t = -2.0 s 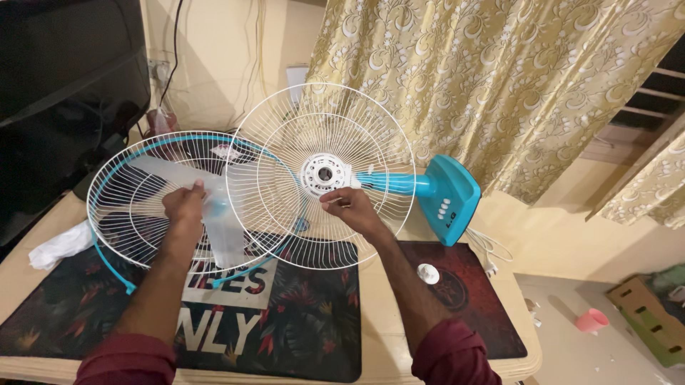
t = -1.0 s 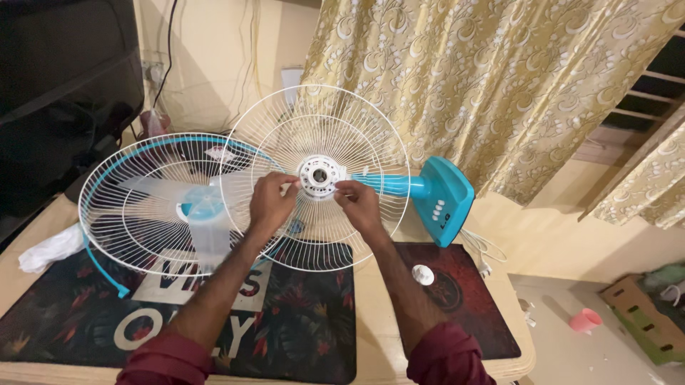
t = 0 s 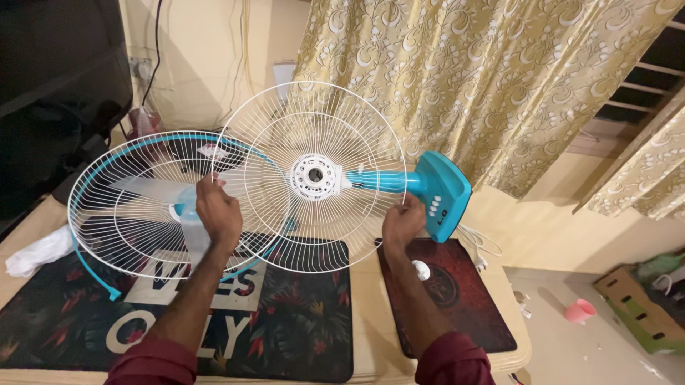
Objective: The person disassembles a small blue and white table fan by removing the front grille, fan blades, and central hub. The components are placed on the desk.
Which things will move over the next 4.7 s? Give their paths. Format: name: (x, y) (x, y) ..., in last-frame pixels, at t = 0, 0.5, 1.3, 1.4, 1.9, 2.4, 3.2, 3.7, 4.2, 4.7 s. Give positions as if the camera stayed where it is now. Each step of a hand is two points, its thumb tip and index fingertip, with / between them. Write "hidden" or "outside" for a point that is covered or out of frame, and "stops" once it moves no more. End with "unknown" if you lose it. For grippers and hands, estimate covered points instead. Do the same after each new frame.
left hand: (221, 192)/(215, 175) (222, 186)/(218, 172) (222, 173)/(228, 180) (224, 173)/(229, 181) (227, 170)/(234, 176) (229, 175)/(233, 177) (227, 180)/(212, 173) (302, 192)/(305, 167) (312, 203)/(289, 163) (310, 209)/(289, 163)
right hand: (401, 208)/(404, 195) (401, 209)/(405, 202) (400, 206)/(405, 202) (400, 207)/(404, 202) (399, 210)/(403, 207) (400, 207)/(404, 204) (399, 209)/(408, 202) (344, 194)/(352, 170) (301, 187)/(322, 170) (322, 190)/(306, 170)

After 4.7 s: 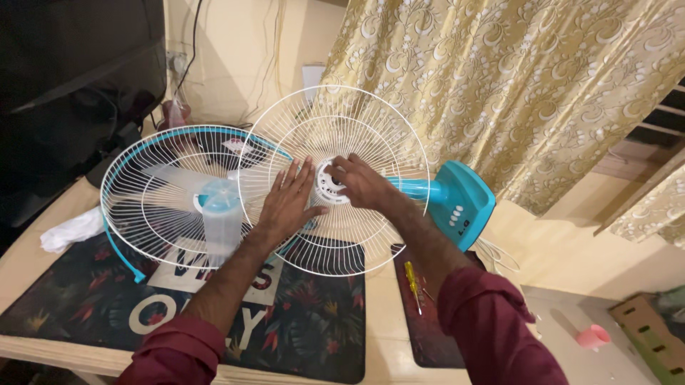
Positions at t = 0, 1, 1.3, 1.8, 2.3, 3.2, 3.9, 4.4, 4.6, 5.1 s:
left hand: (328, 212)/(311, 165) (328, 212)/(309, 166) (326, 200)/(328, 169) (334, 192)/(331, 172) (338, 194)/(324, 183) (321, 186)/(333, 167) (333, 200)/(330, 169) (325, 187)/(332, 169) (328, 192)/(329, 171) (341, 198)/(326, 186)
right hand: (341, 193)/(327, 172) (323, 188)/(345, 175) (331, 193)/(344, 171) (345, 193)/(346, 168) (352, 188)/(337, 165) (335, 194)/(343, 169) (340, 200)/(345, 173) (332, 192)/(342, 168) (339, 194)/(339, 167) (350, 189)/(339, 167)

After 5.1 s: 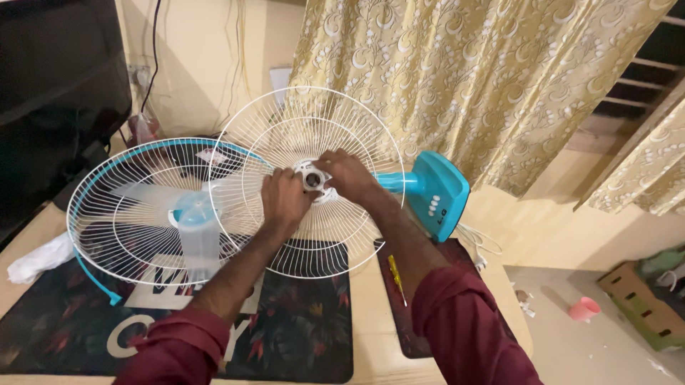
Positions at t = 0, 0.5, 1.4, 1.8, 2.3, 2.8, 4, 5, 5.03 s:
left hand: (318, 197)/(302, 186) (301, 190)/(312, 168) (316, 199)/(302, 180) (296, 185)/(312, 167) (299, 193)/(300, 173) (310, 194)/(297, 177) (317, 193)/(301, 185) (294, 192)/(298, 178) (295, 191)/(298, 178)
right hand: (326, 187)/(313, 166) (304, 193)/(320, 170) (323, 188)/(309, 168) (298, 193)/(318, 170) (315, 195)/(310, 167) (322, 193)/(314, 158) (324, 191)/(309, 168) (315, 196)/(307, 170) (315, 196)/(307, 170)

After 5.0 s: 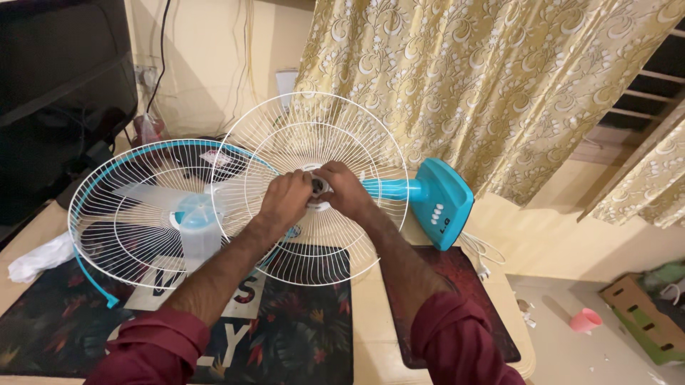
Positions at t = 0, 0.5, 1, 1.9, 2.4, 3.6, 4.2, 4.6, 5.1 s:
left hand: (300, 196)/(303, 182) (319, 201)/(303, 188) (307, 199)/(314, 173) (318, 204)/(298, 191) (306, 193)/(315, 172) (300, 199)/(313, 174) (303, 195)/(303, 176) (319, 200)/(303, 182) (304, 192)/(314, 172)

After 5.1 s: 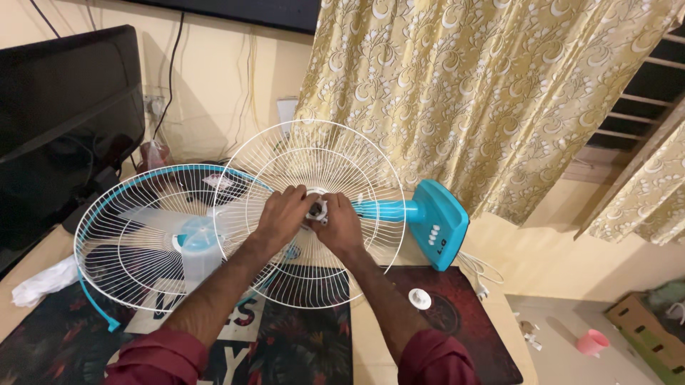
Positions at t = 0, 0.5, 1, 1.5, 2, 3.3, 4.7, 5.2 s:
left hand: (303, 214)/(313, 194) (306, 222)/(295, 209) (310, 223)/(296, 206) (305, 215)/(318, 194) (309, 220)/(302, 202) (312, 222)/(304, 207) (312, 225)/(303, 206) (308, 225)/(300, 200)
right hand: (308, 221)/(320, 198) (313, 225)/(310, 197) (323, 221)/(310, 185) (306, 222)/(324, 202) (319, 223)/(313, 199) (308, 222)/(308, 203) (321, 225)/(311, 201) (311, 224)/(313, 198)

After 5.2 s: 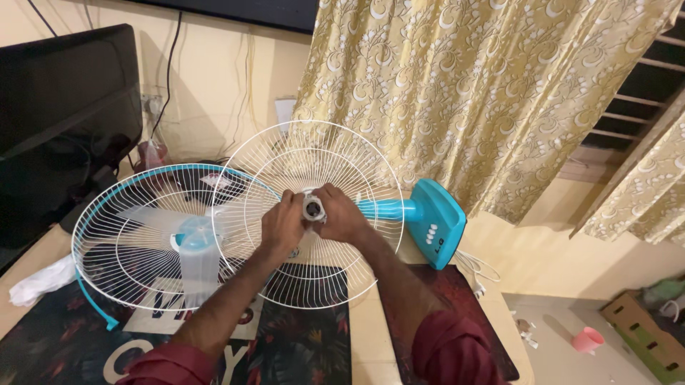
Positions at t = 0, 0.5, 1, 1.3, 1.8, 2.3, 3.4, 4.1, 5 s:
left hand: (307, 225)/(299, 201) (300, 217)/(302, 202) (317, 225)/(302, 214) (303, 220)/(305, 193) (304, 210)/(311, 194) (315, 224)/(305, 213) (313, 223)/(300, 210) (304, 212)/(311, 199) (307, 226)/(297, 208)
right hand: (310, 225)/(312, 199) (306, 226)/(311, 204) (318, 224)/(304, 203) (319, 223)/(317, 194) (306, 226)/(312, 203) (322, 211)/(305, 202) (322, 220)/(307, 200) (305, 224)/(315, 200) (313, 230)/(304, 205)

